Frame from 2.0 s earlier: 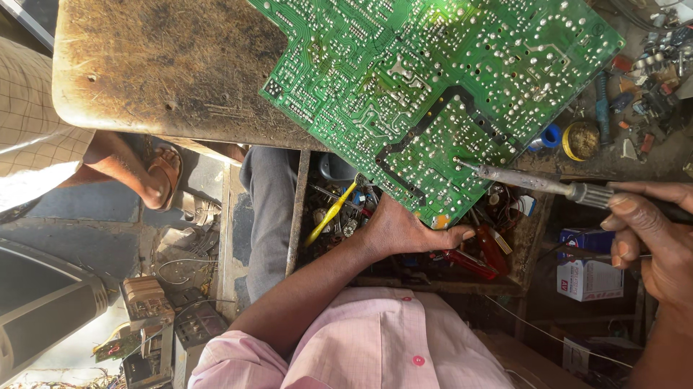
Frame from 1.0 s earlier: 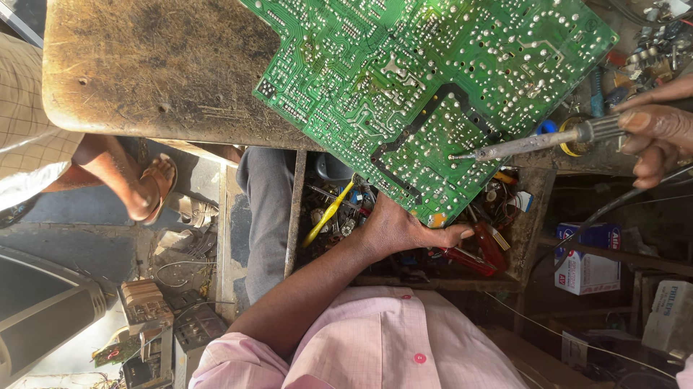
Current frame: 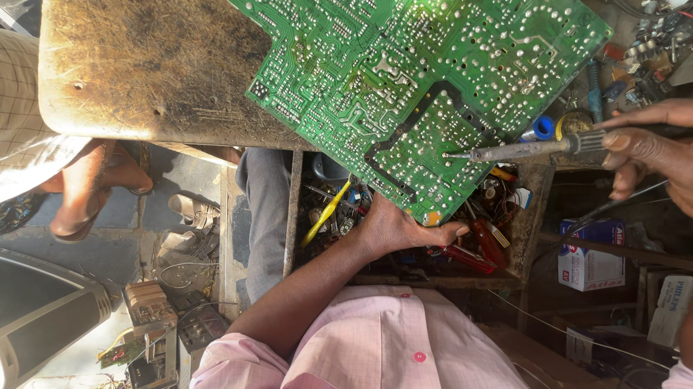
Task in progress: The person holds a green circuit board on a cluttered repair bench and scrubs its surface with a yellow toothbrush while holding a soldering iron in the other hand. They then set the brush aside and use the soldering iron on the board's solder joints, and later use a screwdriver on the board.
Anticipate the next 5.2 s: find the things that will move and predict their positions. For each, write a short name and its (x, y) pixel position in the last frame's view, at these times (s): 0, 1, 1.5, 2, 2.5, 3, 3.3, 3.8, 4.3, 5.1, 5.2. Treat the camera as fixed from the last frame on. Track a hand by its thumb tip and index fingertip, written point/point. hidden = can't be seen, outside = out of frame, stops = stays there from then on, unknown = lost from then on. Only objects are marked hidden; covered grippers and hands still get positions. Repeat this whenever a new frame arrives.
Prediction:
soldering iron with ribbed gray collar: (563, 145) (554, 165) (555, 163) (560, 157) (558, 168) (547, 171) (545, 171) (551, 165) (556, 168) stops
left hand: (460, 234)/(451, 180) (464, 235)/(452, 183) (464, 234)/(453, 180) (465, 239)/(452, 173) (463, 232)/(451, 186) (461, 232)/(454, 186) (457, 224)/(449, 186) (457, 213)/(453, 182) (459, 210)/(457, 184) (465, 220)/(457, 180) (473, 231)/(451, 172)
right hand: (601, 128)/(596, 120) (593, 164)/(587, 166) (594, 161)/(592, 155) (604, 152)/(606, 146) (603, 168)/(604, 159) (588, 173)/(592, 168) (585, 172)/(587, 164) (588, 166)/(591, 158) (594, 170)/(600, 162) stops

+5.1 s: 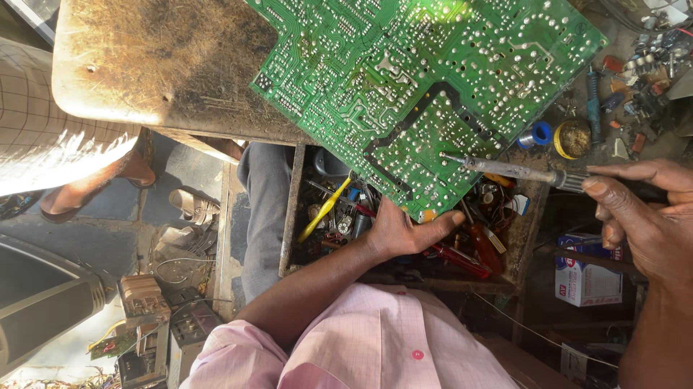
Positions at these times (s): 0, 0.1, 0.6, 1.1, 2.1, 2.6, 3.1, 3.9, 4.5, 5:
green circuit board: (427, 63) (427, 64) (427, 64) (427, 65) (427, 64) (425, 60) (407, 21) stops
soldering iron with ribbed gray collar: (552, 178) (553, 178) (556, 177) (565, 183) (566, 177) (560, 176) (553, 129) (567, 79) (564, 76) (559, 84)
left hand: (459, 221)/(453, 183) (466, 232)/(447, 174) (458, 209)/(456, 191) (467, 215)/(462, 194) (469, 224)/(458, 191) (400, 192)/(394, 153) (344, 155)/(385, 101) (325, 140)/(368, 93) (329, 133)/(350, 102) (330, 133)/(348, 100)
right hand: (594, 181)/(599, 177) (593, 179)/(598, 175) (595, 181)/(602, 176) (604, 189)/(614, 183) (610, 178)/(614, 174) (604, 179)/(604, 175) (598, 129)/(599, 129) (619, 60)/(617, 57) (613, 54)/(612, 57) (602, 66)/(599, 67)

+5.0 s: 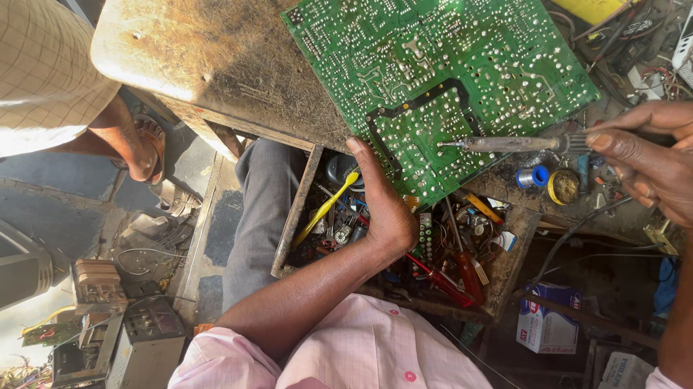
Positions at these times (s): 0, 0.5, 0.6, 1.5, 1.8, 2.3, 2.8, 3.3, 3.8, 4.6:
green circuit board: (440, 59) (439, 60) (438, 61) (439, 67) (442, 79) (446, 91) (446, 91) (446, 91) (441, 76) (443, 60)
soldering iron with ribbed gray collar: (557, 143) (555, 142) (554, 142) (567, 160) (676, 201) hidden hidden hidden hidden hidden
left hand: (351, 149)/(367, 122) (353, 145)/(377, 119) (352, 145)/(377, 119) (348, 147)/(374, 136) (371, 150)/(393, 186) (562, 387)/(537, 285) outside/(588, 296) outside/(618, 294) (378, 196)/(349, 177) (386, 165)/(408, 149)
right hand: (596, 134)/(591, 134) (593, 133)/(594, 135) (591, 132)/(593, 134) (615, 153)/(607, 158) outside/(673, 257) (544, 264)/(532, 276) (514, 264)/(503, 275) (521, 252)/(509, 262) unknown

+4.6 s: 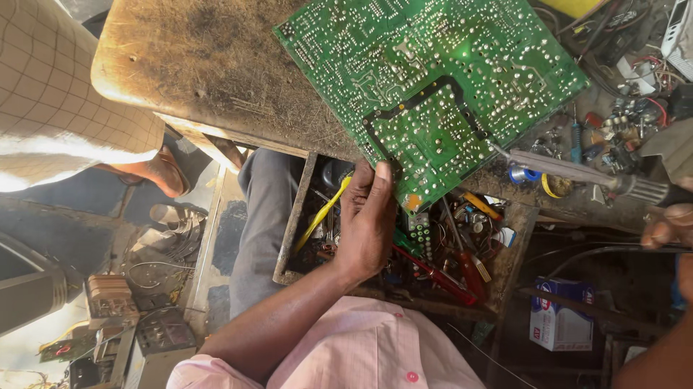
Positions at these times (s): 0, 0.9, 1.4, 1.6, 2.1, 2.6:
soldering iron with metal collar and black handle: (615, 183) (578, 189) (565, 192) (560, 192) (556, 191) (551, 181)
left hand: (379, 166)/(401, 148) (391, 197)/(376, 159) (372, 181)/(385, 152) (375, 180)/(381, 149) (376, 181)/(384, 151) (374, 182)/(386, 152)
right hand: (648, 211)/(645, 189) (625, 217)/(622, 198) (605, 223)/(607, 202) (604, 229)/(601, 204) (596, 227)/(592, 192) (587, 215)/(579, 184)

